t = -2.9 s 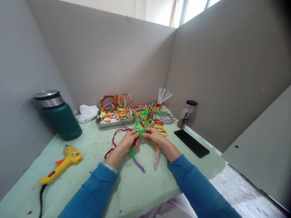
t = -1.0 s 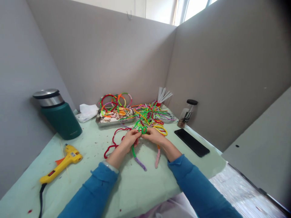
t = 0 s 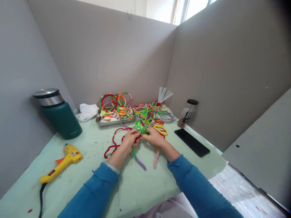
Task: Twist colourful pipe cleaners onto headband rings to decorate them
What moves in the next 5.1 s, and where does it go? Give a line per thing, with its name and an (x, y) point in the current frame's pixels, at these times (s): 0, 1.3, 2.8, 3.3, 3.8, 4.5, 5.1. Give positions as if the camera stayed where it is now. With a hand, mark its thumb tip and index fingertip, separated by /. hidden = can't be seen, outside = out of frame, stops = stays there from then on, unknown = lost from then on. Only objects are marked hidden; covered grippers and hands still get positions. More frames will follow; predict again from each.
right hand: (144, 136)/(141, 137) (142, 134)/(145, 136) (142, 129)/(144, 132) (143, 129)/(143, 132) (142, 130)/(144, 132) (143, 130)/(144, 131) (140, 134)/(142, 134)

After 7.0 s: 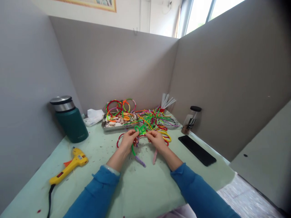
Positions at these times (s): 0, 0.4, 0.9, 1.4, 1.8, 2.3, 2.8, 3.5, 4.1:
multicoloured headband with green pipe cleaner loops: (142, 133) (142, 134) (143, 137) (144, 139) stops
left hand: (141, 131)/(138, 133) (140, 133)/(137, 135) (145, 138)/(140, 139) (146, 138)/(140, 140) (148, 139)/(143, 140) (149, 138)/(145, 142) (147, 138)/(142, 143) stops

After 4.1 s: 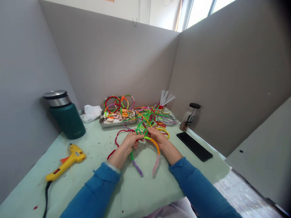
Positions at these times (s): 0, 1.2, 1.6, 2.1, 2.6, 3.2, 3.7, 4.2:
multicoloured headband with green pipe cleaner loops: (144, 137) (141, 134) (142, 134) (142, 135) (141, 132) (142, 122) (140, 126) (141, 127)
left hand: (147, 135)/(140, 137) (143, 134)/(140, 135) (143, 134)/(141, 136) (145, 135)/(143, 136) (141, 131)/(139, 131) (133, 126)/(134, 128) (137, 128)/(135, 127) (137, 128)/(135, 129)
right hand: (147, 130)/(148, 131) (143, 135)/(145, 134) (143, 134)/(147, 136) (142, 135)/(144, 136) (143, 133)/(146, 136) (149, 126)/(149, 130) (147, 128)/(147, 133) (147, 128)/(146, 133)

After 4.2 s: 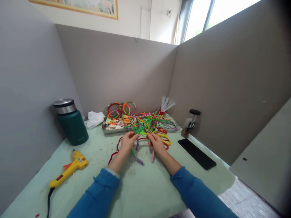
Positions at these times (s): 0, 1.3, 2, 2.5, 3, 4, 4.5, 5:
multicoloured headband with green pipe cleaner loops: (142, 133) (141, 131) (141, 133) (141, 134) (141, 137) (141, 139) stops
left hand: (139, 134)/(136, 135) (139, 134)/(136, 139) (140, 133)/(138, 136) (142, 135)/(140, 138) (142, 138)/(140, 137) (141, 140)/(140, 139) (143, 140)/(141, 140) (144, 140)/(140, 141)
right hand: (148, 135)/(147, 139) (154, 133)/(152, 129) (145, 134)/(143, 134) (144, 135)/(145, 136) (143, 138)/(144, 139) (143, 140)/(144, 140) stops

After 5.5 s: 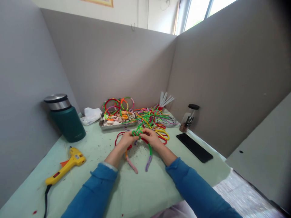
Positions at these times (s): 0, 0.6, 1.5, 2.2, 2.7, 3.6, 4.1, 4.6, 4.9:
right hand: (140, 135)/(141, 134) (140, 136)/(141, 135) (139, 140)/(140, 140) (140, 135)/(143, 137) (142, 133)/(143, 135) (141, 135)/(144, 137) (141, 137)/(141, 137) (142, 136)/(143, 136) (142, 136)/(144, 135)

